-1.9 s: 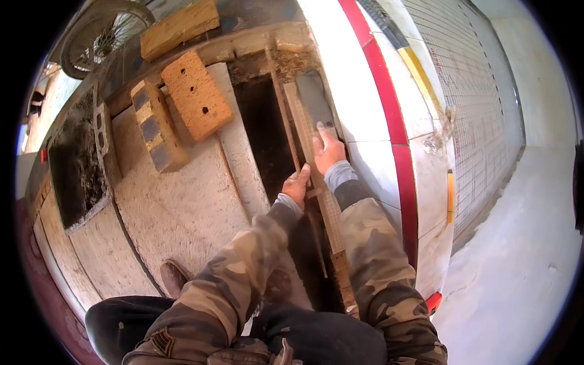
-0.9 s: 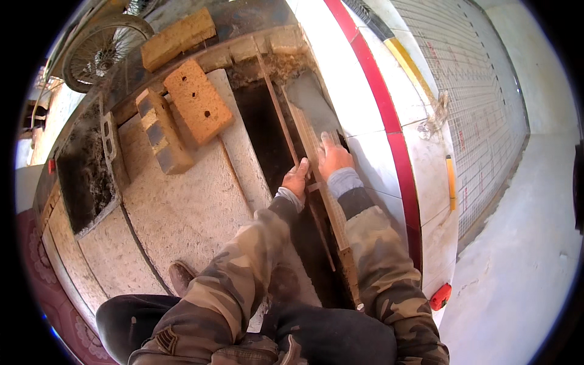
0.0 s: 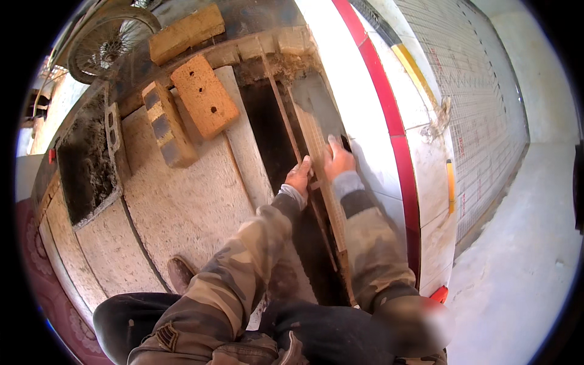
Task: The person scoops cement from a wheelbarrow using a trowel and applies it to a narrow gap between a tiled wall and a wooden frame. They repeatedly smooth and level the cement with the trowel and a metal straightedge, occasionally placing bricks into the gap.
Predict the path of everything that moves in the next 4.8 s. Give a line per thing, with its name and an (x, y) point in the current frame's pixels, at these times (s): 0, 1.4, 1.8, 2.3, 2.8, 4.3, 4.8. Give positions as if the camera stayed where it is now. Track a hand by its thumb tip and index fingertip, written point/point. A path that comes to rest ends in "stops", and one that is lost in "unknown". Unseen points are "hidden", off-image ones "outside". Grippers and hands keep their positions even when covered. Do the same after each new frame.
steel brick trowel: (327, 119) (331, 125) (334, 146) (331, 144) (340, 167) (97, 183) (107, 184)
long rusty metal rod: (298, 159) (296, 159) (297, 155) (298, 157) (277, 133) (124, 237) (126, 228)
left hand: (306, 157)/(310, 170) (306, 156)/(312, 166) (306, 157)/(310, 168) (306, 156)/(313, 161) (284, 147)/(298, 159) (109, 227)/(110, 231) (109, 211)/(101, 210)
right hand: (326, 152)/(331, 137) (330, 159)/(337, 145) (333, 184)/(338, 168) (331, 179)/(336, 164) (331, 210)/(341, 203) (103, 177)/(104, 166) (110, 180)/(118, 168)

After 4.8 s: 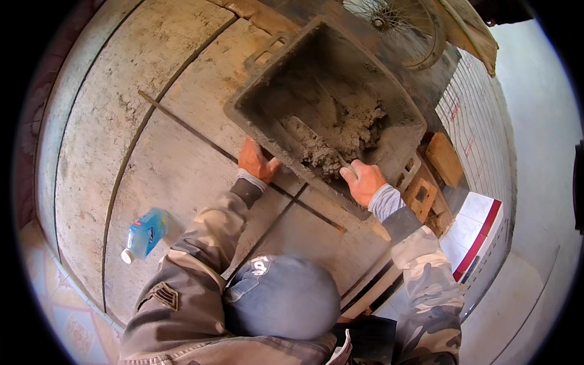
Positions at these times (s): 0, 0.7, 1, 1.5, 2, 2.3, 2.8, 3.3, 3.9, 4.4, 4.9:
steel brick trowel: (321, 148) (360, 218) (371, 295) (381, 287) (389, 289) (383, 285) (376, 296) (377, 302) (381, 295) (367, 304) (363, 310)
left hand: (280, 155)/(265, 131) (253, 142)/(235, 123) (251, 136)/(238, 117) (357, 250)/(359, 246) (366, 273)/(365, 265) (369, 280)/(371, 271) (370, 278)/(370, 271) (372, 280)/(371, 273) (364, 278)/(370, 272) (363, 275)/(367, 270) (383, 300)/(379, 295)
right hand: (343, 169)/(355, 171) (380, 249)/(382, 254) (365, 315)/(364, 315) (368, 302)/(372, 300) (373, 304)/(379, 300) (365, 300)/(375, 296) (361, 311)/(368, 306) (363, 318)/(370, 313) (368, 312)/(375, 306) (351, 322)/(359, 317) (346, 326)/(354, 323)

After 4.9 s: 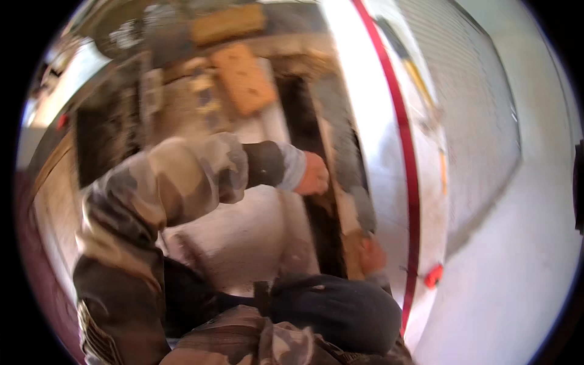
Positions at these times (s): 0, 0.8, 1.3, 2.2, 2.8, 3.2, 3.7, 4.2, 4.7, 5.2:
steel brick trowel: (364, 214) (134, 98) (130, 139) (122, 145) (127, 143) (344, 226) (369, 229) (366, 219) (368, 227) (369, 233)
left hand: (319, 188)/(316, 187) (141, 168)/(120, 173) (147, 170)/(128, 175) (147, 171)/(131, 171) (146, 177)/(132, 179) (133, 184)/(126, 176) (157, 195)/(156, 188) (334, 192)/(326, 192) (341, 183)/(335, 192) (338, 181)/(335, 193)
right hand: (361, 248)/(370, 237) (148, 88)/(164, 77) (139, 129)/(147, 115) (131, 140)/(144, 137) (143, 139)/(164, 144) (352, 257)/(357, 261) (366, 248)/(373, 243) (362, 252)/(370, 240) (364, 260)/(370, 247) (367, 267)/(373, 253)

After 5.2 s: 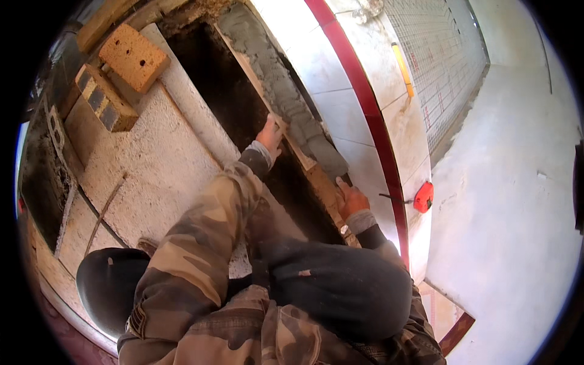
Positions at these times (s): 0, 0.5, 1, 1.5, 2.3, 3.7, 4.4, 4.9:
steel brick trowel: (328, 162) (335, 184) (314, 152) (321, 165) (329, 170) (248, 129) (66, 185) (61, 196)
right hand: (340, 200)/(341, 182) (342, 215)/(345, 200) (331, 190)/(328, 173) (333, 202)/(334, 184) (337, 205)/(339, 189) (278, 169)/(282, 154) (64, 168)/(66, 149) (59, 187)/(64, 167)

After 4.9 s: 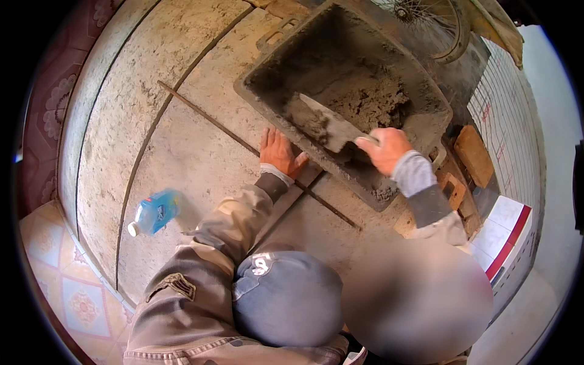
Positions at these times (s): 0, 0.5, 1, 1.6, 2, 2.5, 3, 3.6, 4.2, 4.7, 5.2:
steel brick trowel: (336, 126) (324, 112) (385, 188) (460, 269) (449, 255) (445, 241) (451, 257) (449, 249) (443, 247) (432, 257) (456, 211)
left hand: (302, 154)/(284, 132) (304, 159)/(289, 137) (285, 136)/(271, 118) (254, 164)/(247, 142) (246, 201)/(240, 183) (255, 210)/(251, 192) (259, 215)/(254, 193) (261, 219)/(255, 194) (259, 223)/(253, 195) (261, 218)/(250, 194) (302, 143)/(269, 115)
right hand: (357, 140)/(375, 147) (335, 124)/(350, 131) (398, 220)/(396, 225) (440, 287)/(440, 286) (436, 264)/(438, 264) (429, 251)/(436, 249) (435, 265)/(435, 264) (440, 257)/(439, 259) (425, 260)/(433, 256) (415, 271)/(423, 267) (460, 249)/(463, 248)

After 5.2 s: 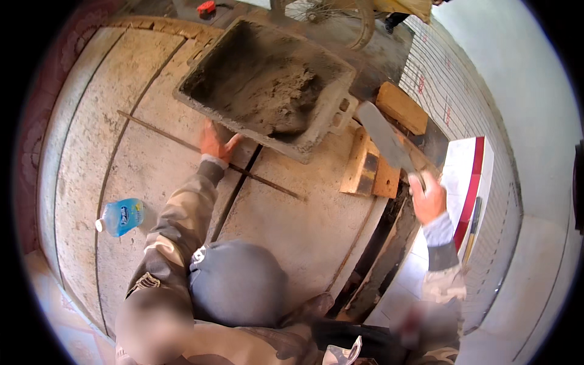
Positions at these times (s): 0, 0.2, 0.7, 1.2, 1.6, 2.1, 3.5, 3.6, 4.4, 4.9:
steel brick trowel: (391, 144) (331, 87) (274, 118) (262, 106) (280, 105) (381, 293) (336, 324) (338, 326) (344, 311) (342, 325)
left hand: (239, 134)/(209, 117) (252, 139)/(223, 122) (253, 142)/(225, 122) (253, 141)/(225, 120) (249, 142)/(223, 125) (220, 116)/(210, 101) (221, 165)/(218, 150) (220, 164)/(215, 151) (225, 161)/(221, 152) (232, 164)/(227, 156)
right hand: (411, 177)/(416, 179) (356, 98)/(369, 102) (291, 130)/(307, 129) (285, 115)/(301, 124) (311, 124)/(320, 139) (380, 321)/(378, 326) (320, 332)/(320, 335) (325, 336)/(322, 338) (328, 323)/(323, 326) (327, 335)/(326, 337)

